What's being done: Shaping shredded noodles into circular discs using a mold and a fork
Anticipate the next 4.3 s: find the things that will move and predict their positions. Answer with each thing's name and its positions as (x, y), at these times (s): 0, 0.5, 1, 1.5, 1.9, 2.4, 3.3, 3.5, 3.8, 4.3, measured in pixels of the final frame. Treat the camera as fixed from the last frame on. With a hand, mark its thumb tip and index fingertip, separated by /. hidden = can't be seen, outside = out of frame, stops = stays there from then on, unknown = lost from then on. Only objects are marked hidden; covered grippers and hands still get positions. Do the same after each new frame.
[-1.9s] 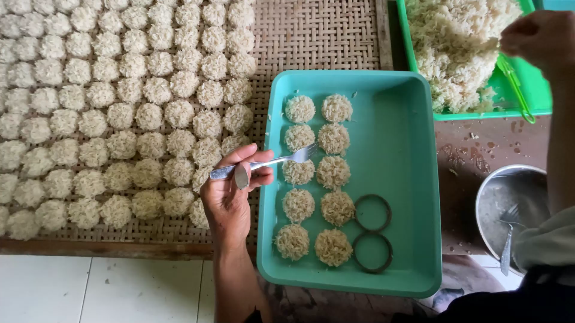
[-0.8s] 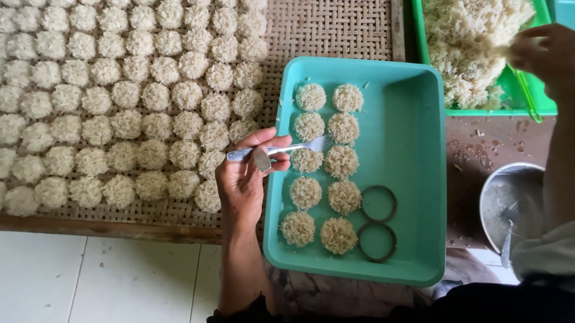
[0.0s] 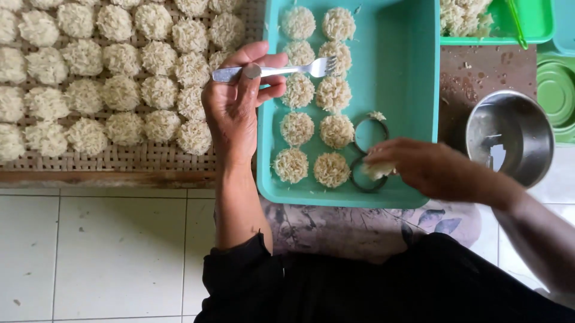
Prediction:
shiny silver fork: (277, 71) (273, 74) (270, 76) (272, 75) (270, 74) (273, 74) (276, 69) (276, 66) (283, 60) (283, 53)
clump of shredded noodles: (379, 167) (369, 171) (369, 171) (369, 171) (369, 171) (369, 171) (367, 175) (376, 168) stops
left hand: (261, 71)/(260, 47) (260, 77)/(257, 52) (257, 77)/(254, 52) (258, 76)/(255, 53) (255, 76)/(253, 52) (259, 75)/(257, 50) (254, 67)/(260, 48) (255, 65)/(257, 45) (269, 59)/(270, 41) (266, 52)/(264, 35)
right hand: (403, 171)/(375, 158) (395, 128)/(382, 121) (401, 126)/(393, 122) (407, 155)/(386, 152) (391, 120)/(372, 115) (402, 167)/(385, 167) (377, 165)/(374, 158) (449, 88)/(433, 86) outside outside

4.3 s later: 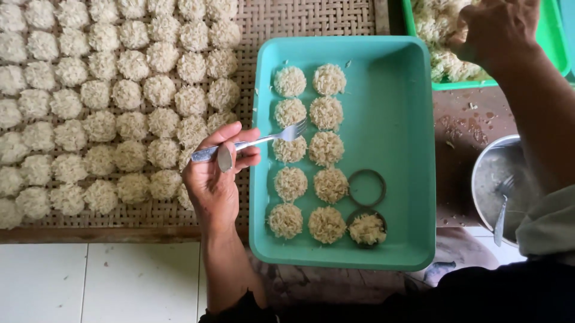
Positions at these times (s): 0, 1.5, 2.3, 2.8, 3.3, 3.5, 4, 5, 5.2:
shiny silver fork: (252, 143) (250, 144) (251, 145) (246, 146) (245, 150) (240, 149) (239, 154) stops
clump of shredded noodles: hidden hidden hidden hidden outside (463, 90) (353, 190) stops
left hand: (232, 147)/(234, 127) (230, 148)/(233, 129) (232, 147)/(235, 129) (229, 148)/(231, 130) (229, 155)/(231, 133) (225, 154)/(228, 131) (222, 158)/(227, 134) (228, 157)/(230, 134) (228, 159)/(228, 134)
right hand: (449, 36)/(469, 19) (484, 10)/outside (487, 45)/(486, 18) unknown

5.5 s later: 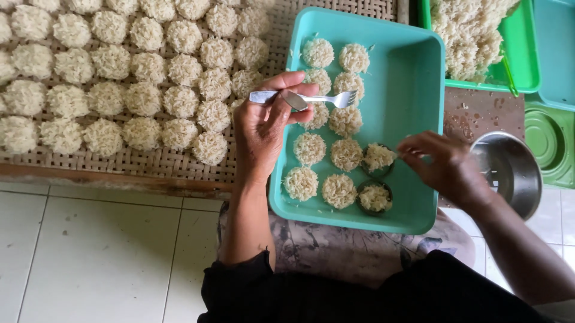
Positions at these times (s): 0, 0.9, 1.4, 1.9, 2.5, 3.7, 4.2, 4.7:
shiny silver fork: (307, 99) (368, 141) (340, 144) (359, 153) (361, 153) (339, 145) (345, 150) (350, 148)
dull gray metal fork: (295, 101) (399, 150) (493, 152) (442, 155) (441, 152) (440, 140) (451, 145) (427, 145)
left hand: (294, 100)/(297, 78) (385, 147)/(394, 128) (328, 144)/(334, 122) (348, 149)/(361, 136) (349, 147)/(361, 134) (327, 141)/(337, 125) (342, 147)/(341, 130) (346, 145)/(349, 130)
right hand: (403, 155)/(402, 149) (412, 165)/(418, 149) (532, 147)/(536, 146) (444, 147)/(447, 138) (458, 144)/(441, 150) (457, 135)/(457, 126) (472, 139)/(473, 133) (447, 141)/(448, 135)

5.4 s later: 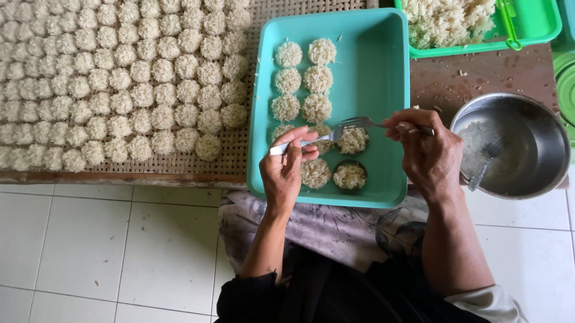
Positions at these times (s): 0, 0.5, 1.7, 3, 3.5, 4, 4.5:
shiny silver fork: (307, 143) (292, 142) (308, 142) (314, 145) (319, 146) (327, 148) (326, 147)
dull gray metal fork: (386, 126) (390, 128) (381, 130) (408, 133) (417, 135) (416, 141) (419, 137)
left hand: (296, 140)/(307, 128) (279, 141)/(289, 127) (299, 142)/(304, 128) (307, 145)/(312, 131) (313, 144)/(318, 131) (320, 149)/(326, 135) (320, 146)/(326, 134)
right hand: (408, 119)/(396, 120) (406, 119)/(393, 128) (398, 130)/(393, 123) (431, 127)/(424, 124) (437, 129)/(430, 126) (428, 132)/(427, 128) (433, 127)/(431, 125)

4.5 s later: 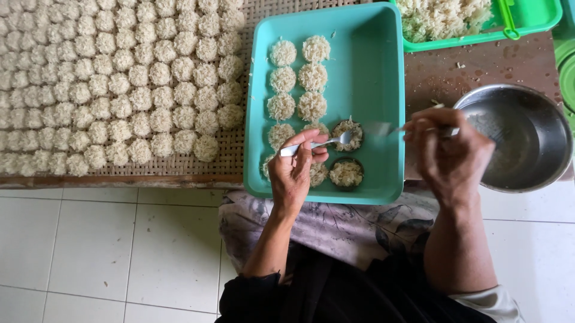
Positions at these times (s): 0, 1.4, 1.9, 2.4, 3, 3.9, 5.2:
shiny silver fork: (316, 144) (282, 153) (278, 152) (296, 153) (311, 144) (317, 143) (312, 154)
dull gray metal fork: (410, 130) (383, 125) (395, 126) (394, 118) (393, 121) (402, 126) (410, 139)
left hand: (310, 143)/(316, 131) (271, 157)/(275, 140) (271, 156)/(272, 138) (290, 155)/(292, 139) (304, 145)/(307, 131) (312, 143)/(316, 128) (304, 152)/(311, 138)
right hand: (423, 119)/(421, 117) (404, 108)/(402, 112) (412, 111)/(408, 113) (416, 106)/(409, 108) (414, 109)/(409, 110) (418, 118)/(412, 116) (435, 132)/(428, 130)

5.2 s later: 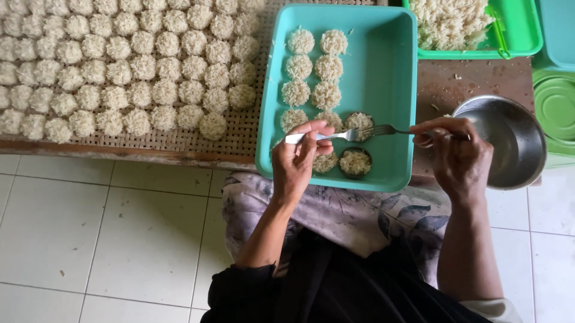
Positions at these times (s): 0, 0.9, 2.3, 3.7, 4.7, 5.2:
shiny silver fork: (323, 136) (300, 133) (285, 136) (318, 130) (321, 124) (312, 122)
dull gray metal fork: (411, 133) (394, 137) (386, 143) (399, 138) (401, 125) (396, 122)
left hand: (316, 134)/(323, 122) (290, 135)/(295, 119) (278, 136)/(284, 122) (311, 128)/(316, 115) (315, 122)/(321, 111) (304, 120)/(309, 109)
right hand: (433, 128)/(428, 126) (415, 138)/(410, 135) (398, 147)/(394, 148) (416, 135)/(415, 134) (423, 122)/(418, 123) (417, 119)/(413, 121)

